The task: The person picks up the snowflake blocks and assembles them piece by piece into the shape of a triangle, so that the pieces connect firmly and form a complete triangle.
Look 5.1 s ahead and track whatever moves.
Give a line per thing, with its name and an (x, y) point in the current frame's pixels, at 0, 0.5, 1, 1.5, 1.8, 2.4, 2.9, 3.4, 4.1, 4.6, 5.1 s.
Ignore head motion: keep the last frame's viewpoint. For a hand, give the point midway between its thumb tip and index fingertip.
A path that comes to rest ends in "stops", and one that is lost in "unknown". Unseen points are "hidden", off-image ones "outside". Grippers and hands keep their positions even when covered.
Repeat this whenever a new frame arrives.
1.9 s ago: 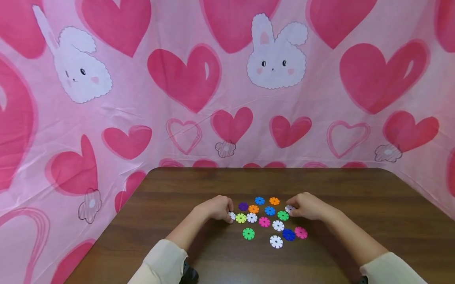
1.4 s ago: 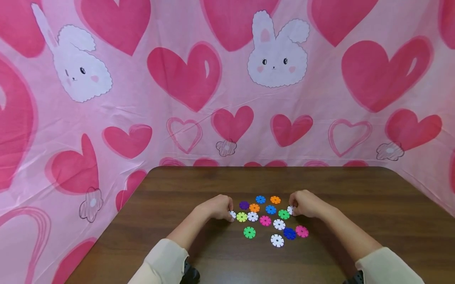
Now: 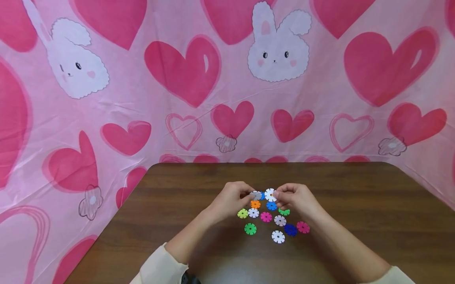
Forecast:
white snowflake block: (256, 195) (257, 193) (257, 194) (257, 195) (253, 192) (246, 184) (246, 185) (247, 186) (245, 188) (250, 191) (250, 191)
white snowflake block: (270, 195) (267, 193) (265, 194) (266, 195) (262, 192) (254, 183) (255, 184) (256, 184) (254, 188) (259, 191) (260, 191)
green snowflake block: (284, 211) (284, 211) (284, 211) (284, 211) (284, 211) (283, 210) (285, 209) (286, 209) (282, 191) (273, 189) (271, 190)
left hand: (256, 199) (259, 199) (258, 200) (259, 200) (255, 196) (247, 188) (248, 189) (249, 190) (247, 192) (251, 196) (252, 196)
right hand: (274, 197) (271, 195) (269, 195) (270, 197) (279, 199) (285, 212) (287, 213) (289, 213) (288, 191) (280, 192) (277, 193)

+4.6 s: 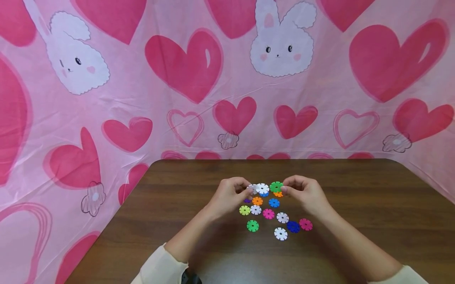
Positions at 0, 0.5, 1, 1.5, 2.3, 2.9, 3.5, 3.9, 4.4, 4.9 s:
white snowflake block: (252, 189) (253, 189) (252, 188) (249, 189) (245, 188) (239, 184) (240, 186) (239, 187) (242, 190) (245, 191)
white snowflake block: (262, 189) (263, 189) (262, 188) (260, 188) (252, 188) (246, 185) (247, 187) (246, 188) (250, 190) (252, 192)
green snowflake block: (276, 187) (274, 187) (272, 187) (270, 187) (261, 187) (255, 183) (255, 185) (254, 186) (258, 188) (262, 192)
dark blue snowflake block: (293, 226) (293, 226) (293, 226) (293, 226) (293, 226) (293, 226) (293, 227) (291, 222) (284, 200) (275, 191)
right hand: (283, 189) (279, 190) (278, 190) (276, 189) (278, 200) (292, 226) (295, 230) (294, 222) (290, 202) (280, 195)

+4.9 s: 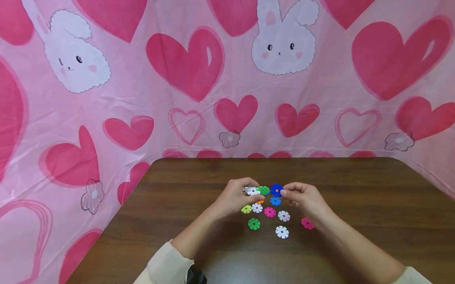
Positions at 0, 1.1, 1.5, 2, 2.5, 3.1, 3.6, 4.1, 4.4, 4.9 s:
white snowflake block: (246, 190) (248, 191) (247, 192) (247, 193) (241, 185) (239, 184) (239, 185) (240, 186) stops
green snowflake block: (263, 190) (263, 189) (262, 190) (264, 190) (258, 185) (256, 184) (257, 184) (257, 186) (257, 188) (259, 190)
dark blue snowflake block: (277, 190) (271, 191) (269, 192) (270, 193) (266, 187) (264, 185) (264, 185) (265, 187) (265, 188) (267, 190)
pink snowflake block: (308, 223) (308, 223) (308, 223) (308, 223) (308, 223) (307, 222) (307, 222) (303, 218) (296, 203) (284, 189)
left hand: (263, 196) (263, 193) (263, 194) (263, 195) (258, 188) (256, 185) (256, 185) (257, 187) (257, 189) (258, 191)
right hand: (282, 194) (277, 194) (276, 195) (276, 196) (289, 200) (309, 221) (312, 227) (309, 220) (302, 206) (291, 192)

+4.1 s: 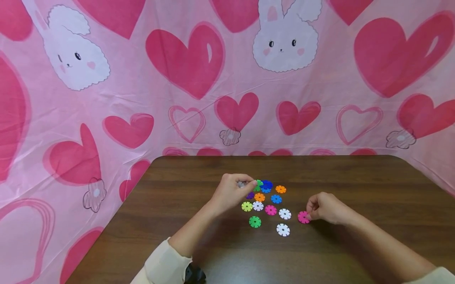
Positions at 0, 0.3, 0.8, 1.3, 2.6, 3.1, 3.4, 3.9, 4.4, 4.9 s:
white snowflake block: (241, 185) (242, 186) (243, 187) (244, 188) hidden (240, 173) (238, 176) (236, 177) (237, 178) (240, 184)
green snowflake block: (259, 185) (259, 186) (260, 188) (261, 188) hidden (256, 171) (254, 175) (252, 176) (254, 178) (257, 184)
dark blue snowflake block: (267, 185) (267, 187) (268, 189) (269, 190) hidden (264, 170) (261, 173) (260, 174) (261, 176) (265, 184)
pink snowflake block: (304, 217) (297, 202) (286, 187) (280, 187) (272, 222) (298, 249) (297, 249) (296, 255) (295, 254) (285, 211)
right hand: (310, 219) (303, 204) (292, 190) (286, 190) (271, 192) (290, 213) (296, 241) (297, 255) (295, 257) (289, 213)

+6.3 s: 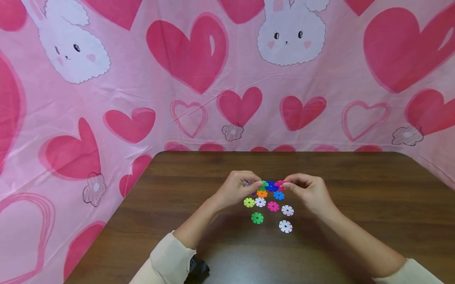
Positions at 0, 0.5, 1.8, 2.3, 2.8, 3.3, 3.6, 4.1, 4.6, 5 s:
white snowflake block: (245, 183) (244, 169) (250, 135) (242, 138) (242, 135) (240, 136) (240, 139) (255, 143) (260, 148) (264, 152)
white snowflake block: hidden (255, 172) (254, 143) (247, 145) (246, 144) (244, 144) (245, 147) (257, 152) (261, 157) (264, 161)
green snowflake block: (264, 185) (265, 173) (259, 153) (253, 153) (251, 152) (249, 152) (249, 155) (260, 160) (263, 165) (264, 169)
dark blue snowflake block: (272, 186) (275, 176) (262, 162) (258, 162) (256, 161) (254, 161) (254, 164) (262, 170) (263, 174) (263, 178)
pink snowflake block: (281, 185) (284, 176) (267, 169) (264, 167) (261, 168) (259, 168) (259, 170) (266, 176) (267, 181) (266, 182)
orange snowflake block: (284, 186) (284, 186) (284, 186) (283, 186) (284, 185) (280, 178) (278, 175) (277, 179) (276, 181) (273, 182)
left hand: (264, 187) (254, 168) (267, 167) (261, 167) (259, 168) (256, 168) (257, 171) (263, 178) (265, 182) (264, 184)
right hand: (285, 185) (288, 176) (274, 170) (284, 183) (286, 187) (284, 180) (283, 175) (280, 180) (280, 181) (277, 183)

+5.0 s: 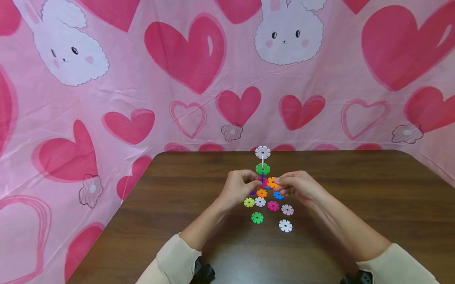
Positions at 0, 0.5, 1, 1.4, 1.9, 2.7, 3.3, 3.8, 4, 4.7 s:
white snowflake block: (263, 152) (264, 149) (257, 143) (244, 134) (244, 137) (247, 140) (254, 145) stops
white snowflake block: (263, 161) (264, 158) (257, 151) (246, 144) (245, 146) (248, 149) (254, 154) stops
green snowflake block: (263, 169) (263, 165) (257, 160) (247, 152) (247, 154) (250, 158) (254, 163) stops
dark blue snowflake block: (262, 177) (263, 174) (257, 169) (248, 162) (249, 164) (251, 167) (255, 172) stops
pink snowflake block: (264, 182) (264, 179) (258, 175) (251, 169) (251, 170) (253, 173) (257, 178) stops
orange snowflake block: (272, 182) (271, 179) (265, 175) (259, 167) (259, 168) (261, 172) (264, 179) stops
white snowflake block: (287, 210) (287, 210) (287, 210) (288, 209) (289, 209) (285, 189) (277, 177) (275, 180) stops
left hand: (263, 184) (264, 180) (257, 176) (249, 169) (249, 170) (251, 174) (255, 180) stops
right hand: (276, 183) (275, 180) (276, 188) (287, 206) (289, 210) (290, 190) (284, 178) (280, 180) stops

